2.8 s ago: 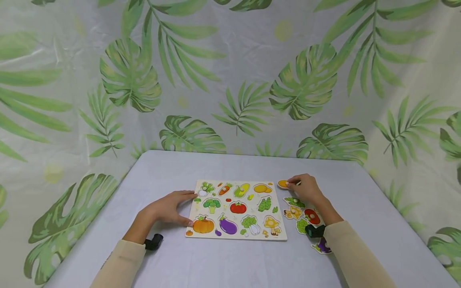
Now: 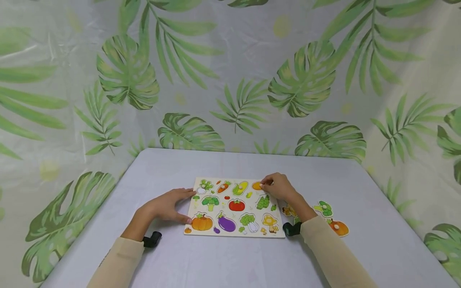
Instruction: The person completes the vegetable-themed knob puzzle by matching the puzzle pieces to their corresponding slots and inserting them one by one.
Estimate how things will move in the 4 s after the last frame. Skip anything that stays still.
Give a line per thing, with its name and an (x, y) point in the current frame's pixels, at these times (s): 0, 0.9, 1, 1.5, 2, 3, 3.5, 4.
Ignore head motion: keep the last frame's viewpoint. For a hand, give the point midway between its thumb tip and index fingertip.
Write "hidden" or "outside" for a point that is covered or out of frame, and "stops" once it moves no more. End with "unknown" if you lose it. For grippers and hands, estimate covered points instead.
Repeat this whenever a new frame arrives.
right hand: (263, 184) (267, 183) (270, 184) (290, 186) (310, 195) (325, 208) (325, 207) (321, 202)

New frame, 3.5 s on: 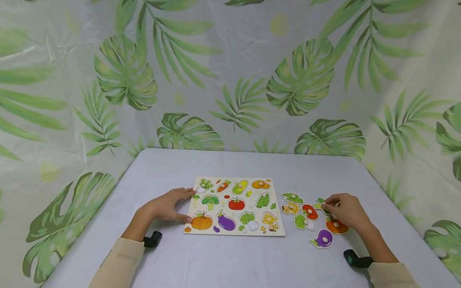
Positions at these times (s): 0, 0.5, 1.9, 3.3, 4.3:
green broccoli puzzle piece: (322, 205) (318, 200) (287, 188) (240, 189) (213, 199)
right hand: (325, 205) (320, 200) (289, 186) (245, 187) (219, 197)

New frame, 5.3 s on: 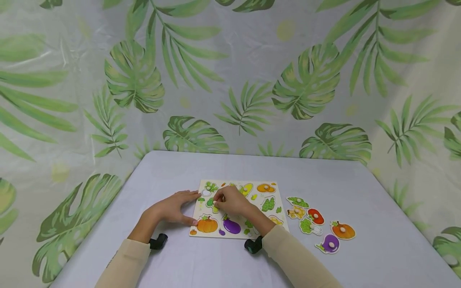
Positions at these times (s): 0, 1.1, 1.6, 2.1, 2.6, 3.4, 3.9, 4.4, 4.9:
right hand: (217, 203) (221, 201) (232, 197) (244, 196) (264, 193) (296, 197) (312, 204) (315, 212) (315, 215)

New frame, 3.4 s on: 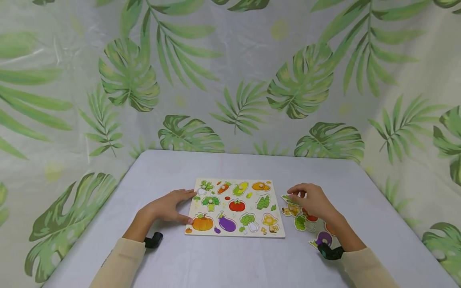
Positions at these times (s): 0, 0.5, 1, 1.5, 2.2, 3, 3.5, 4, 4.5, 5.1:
red tomato puzzle piece: (310, 215) (310, 215) (310, 214) (310, 214) (309, 212) (306, 204) (298, 199) (290, 195) (280, 193) (265, 193)
right hand: (291, 195) (307, 201) (309, 210) (309, 213) (310, 210) (308, 202) (302, 198) (294, 194) (283, 192) (268, 192)

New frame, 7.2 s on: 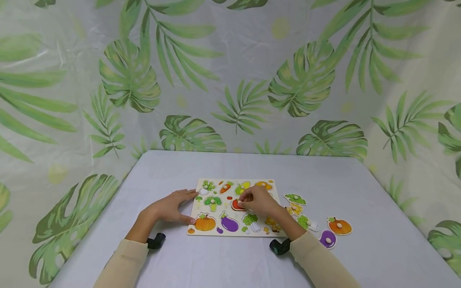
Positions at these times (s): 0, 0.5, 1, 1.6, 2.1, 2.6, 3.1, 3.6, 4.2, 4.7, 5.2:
right hand: (242, 203) (241, 204) (242, 200) (251, 198) (263, 194) (278, 191) (293, 187) (295, 196) (296, 197) (297, 194) (296, 192)

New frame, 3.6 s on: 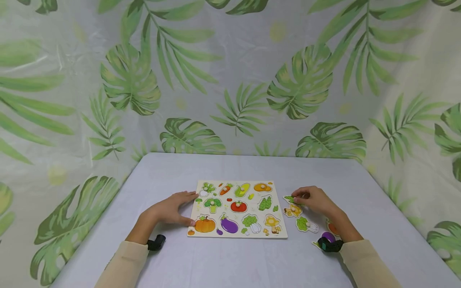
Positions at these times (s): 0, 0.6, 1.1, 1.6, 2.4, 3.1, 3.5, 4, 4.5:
green pea pod puzzle piece: (294, 201) (293, 200) (293, 197) (293, 194) (279, 196) (269, 201) (265, 203) stops
right hand: (295, 198) (296, 198) (297, 195) (296, 193) (283, 195) (273, 199) (269, 202) stops

